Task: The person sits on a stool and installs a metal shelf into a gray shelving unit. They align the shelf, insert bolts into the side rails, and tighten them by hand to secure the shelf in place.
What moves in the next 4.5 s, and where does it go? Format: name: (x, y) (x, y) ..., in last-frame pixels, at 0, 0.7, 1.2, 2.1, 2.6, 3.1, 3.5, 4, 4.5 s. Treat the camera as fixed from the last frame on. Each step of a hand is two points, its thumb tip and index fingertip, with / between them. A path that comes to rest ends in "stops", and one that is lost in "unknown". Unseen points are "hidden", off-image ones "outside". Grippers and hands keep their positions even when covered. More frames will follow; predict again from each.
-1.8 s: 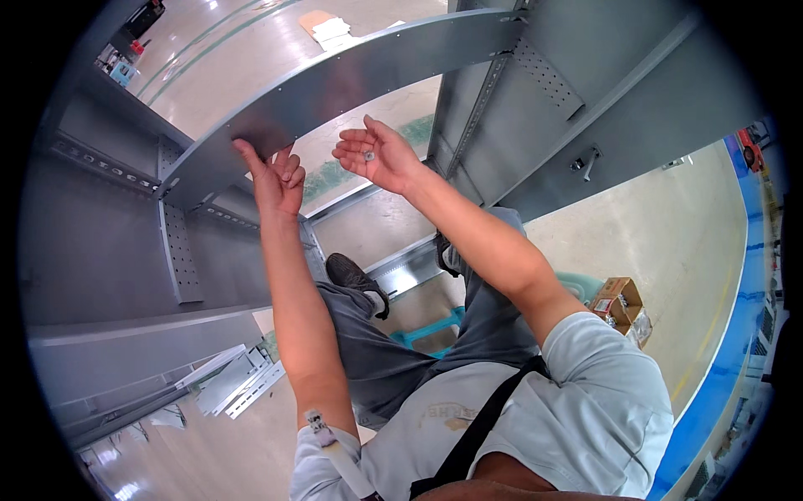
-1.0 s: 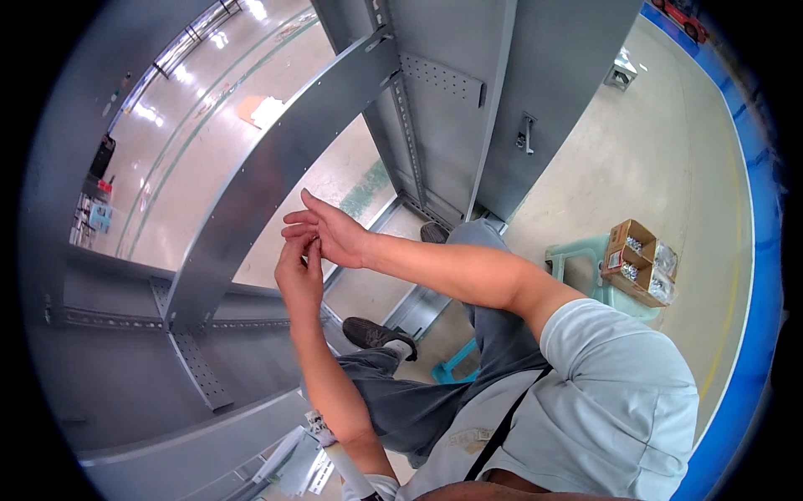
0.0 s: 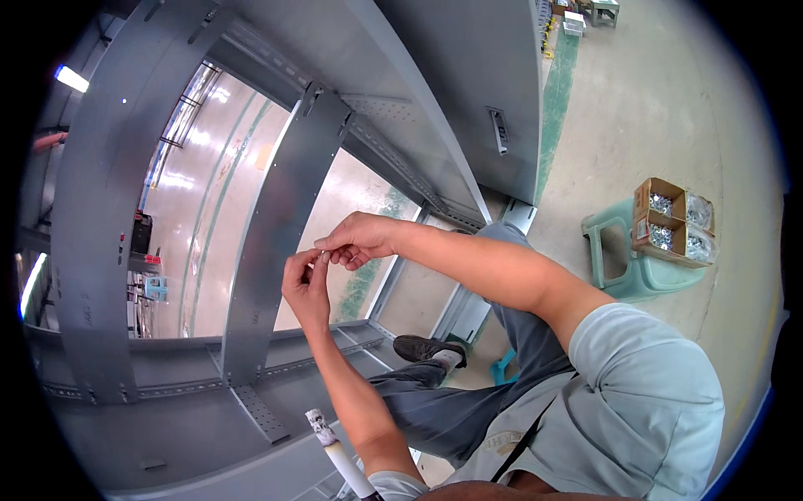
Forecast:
small silver nut: hidden hidden hidden hidden hidden hidden hidden (262, 128) (286, 133)
small silver washer: (326, 253) (323, 95) (318, 95) (320, 93) (321, 92) hidden hidden hidden hidden
left hand: (324, 254)/(319, 252) (301, 97)/(290, 103) (312, 95)/(313, 103) (325, 90)/(319, 100) (314, 88)/(313, 99) (316, 93)/(313, 100) (312, 95)/(313, 99) (231, 101)/(262, 89) (249, 102)/(280, 98)
right hand: (319, 243)/(325, 255) (329, 88)/(324, 91) (325, 90)/(320, 89) (333, 93)/(325, 90) (324, 97)/(321, 93) (323, 100)/(324, 95) (322, 102)/(323, 96) (303, 101)/(302, 86) (296, 137)/(292, 128)

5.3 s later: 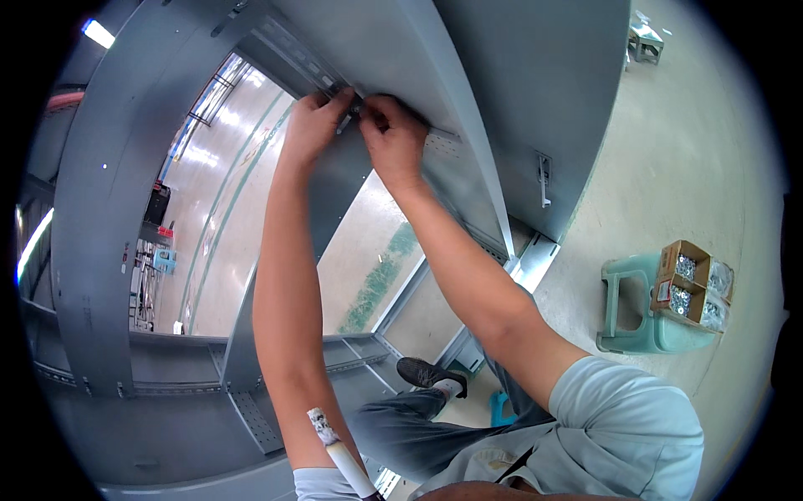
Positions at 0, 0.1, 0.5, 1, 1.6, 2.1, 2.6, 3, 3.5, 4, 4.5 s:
right hand: (363, 112)/(368, 103) (364, 111)/(369, 100) (362, 115)/(363, 104) (360, 116)/(362, 106) (359, 115)/(362, 104) (357, 115)/(362, 106) (356, 114)/(365, 109) (357, 113)/(363, 109) (354, 114)/(364, 116) (356, 128)/(364, 117) (359, 124)/(369, 106)

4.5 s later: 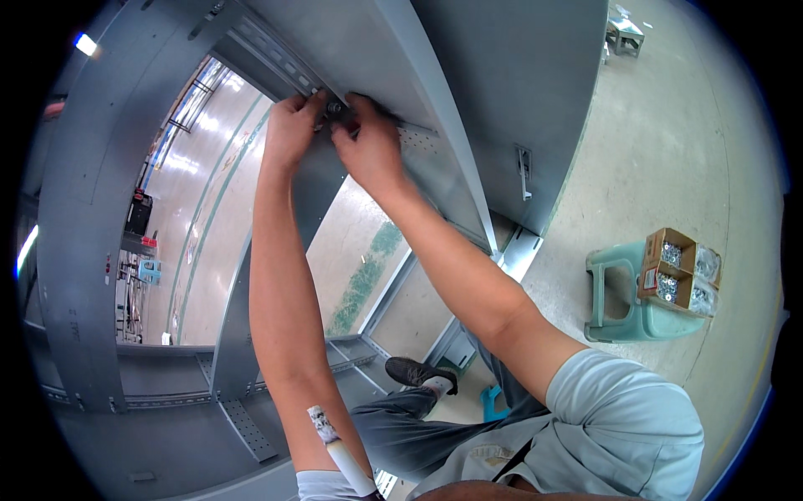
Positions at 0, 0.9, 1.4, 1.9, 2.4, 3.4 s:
left hand: (322, 93)/(324, 103) (321, 91)/(320, 107) (318, 86)/(323, 103) (317, 85)/(323, 102) (317, 85)/(325, 99) (207, 125)/(211, 118)
right hand: (338, 123)/(348, 105) (329, 113)/(344, 119) (329, 118)/(345, 121) (324, 132)/(340, 122) (334, 126)/(345, 108) (251, 170)/(255, 166)

